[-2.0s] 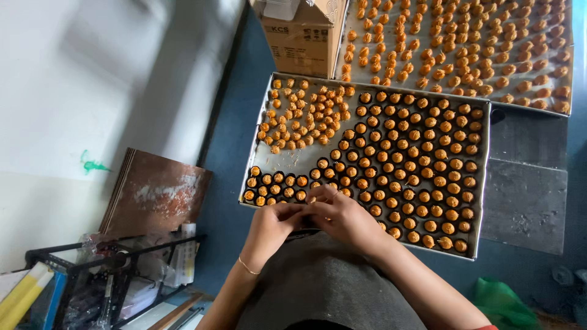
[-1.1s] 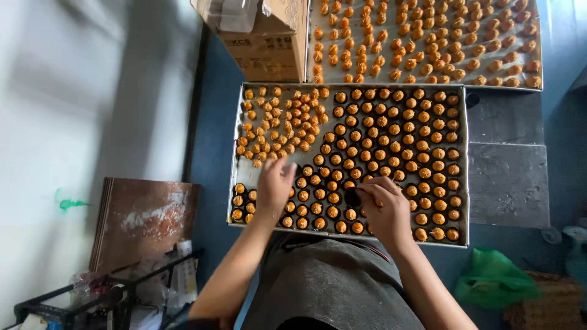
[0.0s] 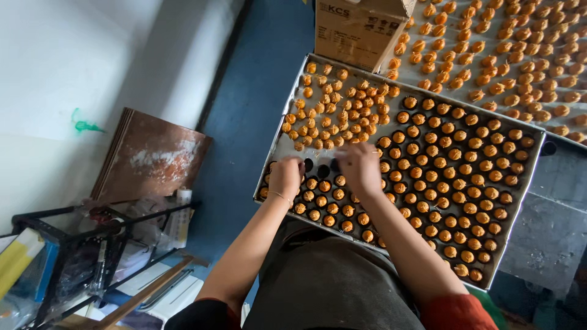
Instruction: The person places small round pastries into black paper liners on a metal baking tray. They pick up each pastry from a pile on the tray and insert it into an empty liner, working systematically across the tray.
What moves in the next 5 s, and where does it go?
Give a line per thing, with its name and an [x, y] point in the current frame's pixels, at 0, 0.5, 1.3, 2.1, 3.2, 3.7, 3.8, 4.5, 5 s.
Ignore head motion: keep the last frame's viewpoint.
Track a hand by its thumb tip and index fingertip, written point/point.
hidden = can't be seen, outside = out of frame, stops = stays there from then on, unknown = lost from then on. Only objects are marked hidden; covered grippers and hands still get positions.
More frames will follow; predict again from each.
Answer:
black paper liner: hidden hidden [334, 183] [324, 160] [318, 158] stops
black paper liner: [307, 165] [312, 165] [327, 182] [303, 164] stops
round golden pastry: hidden hidden hidden hidden [355, 143] [346, 155] [336, 163] stops
round golden pastry: hidden hidden hidden hidden hidden hidden [362, 137] [362, 139] [322, 172]
left hand: [302, 163]/[300, 172] [306, 161]/[305, 164] [333, 193]/[331, 175] [302, 161]/[300, 160] [291, 170]/[282, 164] [273, 178]/[264, 173] [271, 180]/[263, 174] stops
right hand: [335, 156]/[337, 151] [357, 145]/[357, 146] [341, 174]/[339, 173] [328, 158]/[330, 151] [360, 147]/[359, 139] [344, 162]/[348, 153] [337, 170]/[339, 159] [357, 145]/[364, 134] [323, 177]/[320, 165]

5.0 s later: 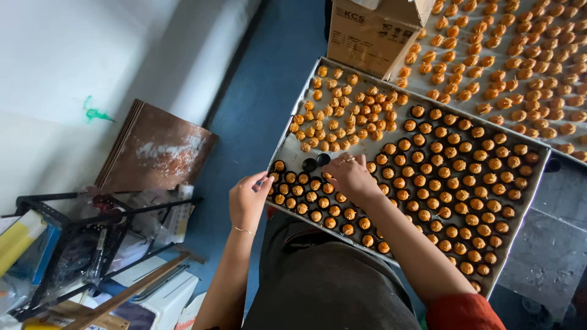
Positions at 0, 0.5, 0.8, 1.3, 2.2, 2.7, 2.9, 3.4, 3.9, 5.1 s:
black paper liner: [323, 159] [323, 159] [323, 159] [325, 166] [359, 176] stops
black paper liner: [310, 165] [310, 165] [310, 165] [310, 165] [310, 165] [310, 165] [310, 165] [312, 169] [347, 169] [347, 169]
round golden pastry: [344, 145] [344, 145] [344, 145] [346, 149] [359, 176] stops
round golden pastry: hidden hidden hidden hidden hidden [340, 156] [305, 164] [312, 169] [347, 169] [347, 169]
left hand: [273, 179]/[266, 174] [271, 180]/[264, 176] [280, 182]/[279, 178] [326, 179]/[320, 174] [297, 171]/[294, 174] [282, 175]/[280, 176] [288, 178]/[284, 177] [289, 175]/[288, 174] [290, 176]/[281, 191] [398, 238]/[394, 249]
right hand: [327, 179]/[326, 167] [347, 168]/[347, 161] [352, 152]/[355, 140] [346, 156]/[348, 143] [338, 161]/[345, 148] [328, 159]/[334, 154] [304, 167]/[304, 159] [317, 169]/[316, 163] [357, 185]/[359, 183] [547, 173]/[544, 172]

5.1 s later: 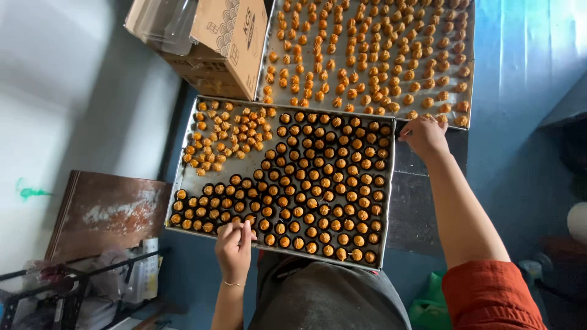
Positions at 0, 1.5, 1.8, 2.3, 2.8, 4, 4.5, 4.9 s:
stack of black paper liners: [404, 135] [255, 239] [230, 229] [228, 232] [230, 220] [182, 220] [141, 207] [120, 210]
left hand: [248, 224]/[254, 235] [262, 239]/[272, 228] [238, 220]/[247, 216] [235, 220]/[247, 216] [239, 213]/[249, 203] [198, 221]/[204, 215] [153, 201]/[164, 197] [134, 203]/[146, 200]
right hand: [402, 137]/[400, 137] [264, 234]/[268, 237] [244, 225]/[243, 226] [235, 234]/[237, 225] [242, 223]/[243, 217] [204, 218]/[203, 208] [203, 196]/[198, 192] [194, 188]/[192, 182]

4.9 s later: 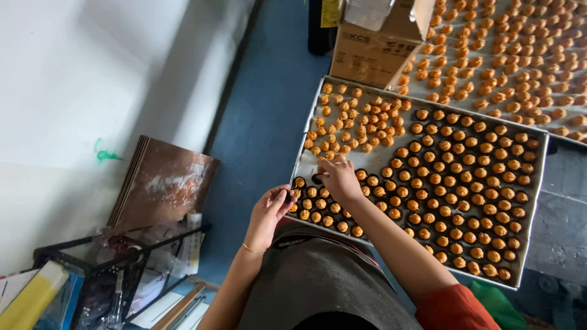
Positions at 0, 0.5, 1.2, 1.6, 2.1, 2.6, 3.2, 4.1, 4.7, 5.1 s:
stack of black paper liners: [287, 197] [306, 197] [329, 213] [329, 214] [329, 215] [337, 214] [340, 210] [335, 200] [333, 200] [337, 208]
left hand: [285, 190]/[289, 186] [304, 192]/[311, 188] [329, 206]/[336, 201] [327, 210]/[332, 202] [329, 210]/[335, 203] [339, 208]/[344, 202] [345, 213]/[345, 199] [346, 198]/[344, 190] [346, 201]/[344, 191] [354, 213]/[354, 197]
right hand: [319, 176]/[321, 170] [313, 194]/[314, 178] [334, 214]/[333, 205] [333, 215]/[333, 206] [327, 215]/[336, 211] [340, 217]/[341, 207] [339, 214]/[341, 211] [340, 208]/[348, 199] [346, 202]/[351, 189] [351, 206]/[357, 195]

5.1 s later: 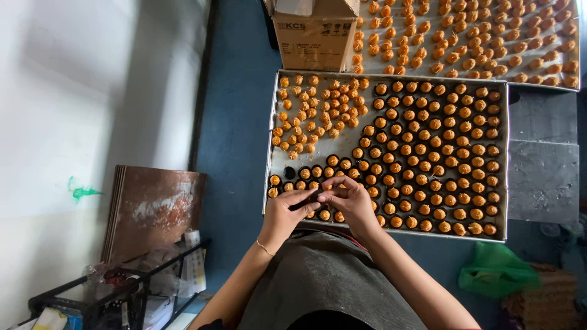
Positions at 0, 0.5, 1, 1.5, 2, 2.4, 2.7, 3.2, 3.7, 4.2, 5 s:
stack of black paper liners: [304, 201] [307, 203] [314, 201] [297, 205] [286, 207] [242, 203] [240, 207] [246, 203] [251, 205] [251, 206] [254, 208]
black paper liner: hidden hidden hidden [314, 198] [297, 202] [289, 170] [290, 175] stops
round golden pastry: [293, 155] [293, 155] [293, 155] [293, 155] [293, 155] [292, 155] [292, 156] [292, 156] [288, 173] stops
round golden pastry: hidden hidden hidden hidden hidden hidden hidden hidden hidden [311, 150] [274, 167]
left hand: [319, 203]/[317, 187] [321, 201]/[320, 190] [314, 198]/[319, 195] [315, 201]/[313, 194] [293, 206]/[292, 204] [256, 191]/[250, 188] [250, 195]/[248, 194] [256, 191]/[256, 190] [261, 194]/[262, 193] [261, 194]/[262, 193] [252, 194]/[260, 193]
right hand: [317, 196]/[323, 184] [321, 198]/[327, 187] [320, 196]/[325, 186] [318, 196]/[318, 195] [300, 199]/[299, 196] [280, 165]/[283, 162] [285, 156]/[284, 153] [290, 165]/[292, 149] [292, 179]/[289, 169] [308, 156]/[306, 150] [274, 173]/[277, 162]

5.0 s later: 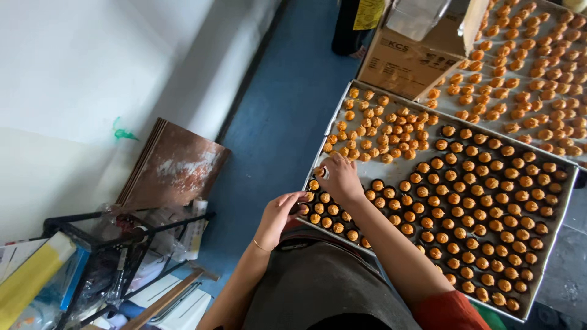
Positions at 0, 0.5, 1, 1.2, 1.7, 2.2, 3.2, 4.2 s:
stack of black paper liners: [295, 207] [293, 206] [349, 213] [371, 222] [413, 237] [418, 245] [404, 246] [372, 230]
black paper liner: hidden hidden hidden hidden hidden hidden [412, 245] [405, 203]
left hand: [298, 194]/[305, 194] [289, 194]/[301, 189] [346, 208]/[357, 202] [368, 218]/[379, 210] [414, 227]/[422, 222] [414, 233]/[423, 226] [411, 247]/[416, 235] [385, 228]/[381, 219]
right hand: [317, 177]/[324, 168] [321, 177]/[324, 171] [360, 217]/[363, 216] [377, 230]/[380, 225] [428, 240]/[427, 235] [440, 245]/[438, 243] [409, 248]/[408, 245] [409, 203]/[405, 202]

